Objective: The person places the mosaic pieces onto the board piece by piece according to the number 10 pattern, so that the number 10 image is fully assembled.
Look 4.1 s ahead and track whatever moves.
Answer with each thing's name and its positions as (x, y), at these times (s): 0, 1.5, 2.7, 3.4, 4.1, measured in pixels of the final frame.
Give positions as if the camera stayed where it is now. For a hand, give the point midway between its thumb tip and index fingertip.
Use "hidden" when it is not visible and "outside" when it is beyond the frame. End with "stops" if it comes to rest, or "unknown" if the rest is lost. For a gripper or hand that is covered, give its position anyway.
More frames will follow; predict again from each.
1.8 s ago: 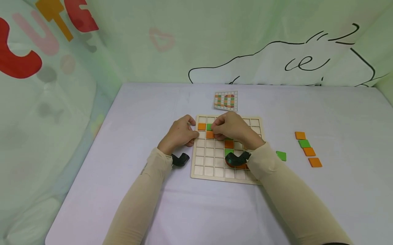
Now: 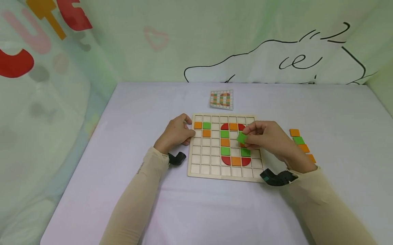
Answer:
green square tile: (242, 138) (206, 141) stops
right hand: (252, 137) (217, 137) (219, 136) (299, 123) (299, 131)

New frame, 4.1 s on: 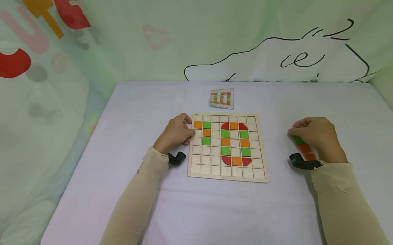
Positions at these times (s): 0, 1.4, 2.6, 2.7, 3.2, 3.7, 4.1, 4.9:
orange square tile: (293, 131) (236, 138) (208, 148) stops
right hand: (301, 131) (246, 135) (218, 145) (218, 146) (217, 146) (225, 143) (282, 128) (308, 141)

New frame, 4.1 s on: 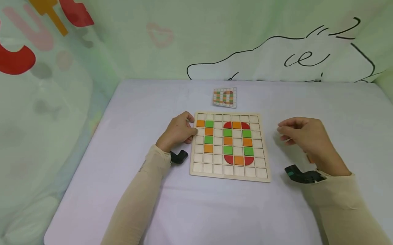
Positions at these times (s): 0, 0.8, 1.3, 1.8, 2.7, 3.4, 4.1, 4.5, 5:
green square tile: (301, 141) (301, 143) (300, 143) (297, 140) (267, 138) (238, 147) (212, 155) (210, 156) (208, 157)
right hand: (286, 128) (311, 141) (311, 144) (305, 141) (277, 135) (249, 144) (223, 153) (221, 154) (220, 155)

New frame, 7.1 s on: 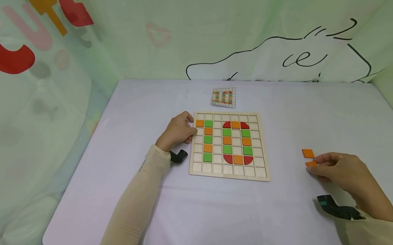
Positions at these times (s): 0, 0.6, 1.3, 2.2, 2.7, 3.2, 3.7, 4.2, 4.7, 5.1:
orange square tile: (311, 164) (299, 158) (250, 153) (222, 154) (219, 156) stops
right hand: (319, 165) (304, 158) (261, 150) (233, 151) (230, 153) (229, 154) (231, 153) (283, 139) (312, 146) (317, 150)

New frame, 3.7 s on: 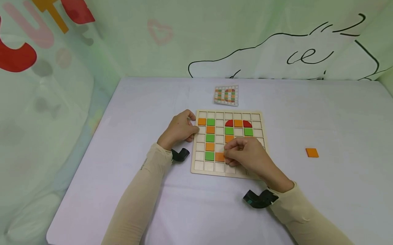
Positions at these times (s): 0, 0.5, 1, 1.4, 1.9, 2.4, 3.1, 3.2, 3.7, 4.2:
orange square tile: (312, 152) (311, 153) (310, 154) (313, 150) (309, 148) (286, 144) (235, 141) (228, 143) (207, 149) (201, 154)
right hand: (234, 152) (286, 138) (316, 146) (322, 149) (317, 149) (295, 141) (247, 140) (240, 141) (218, 146) (213, 151)

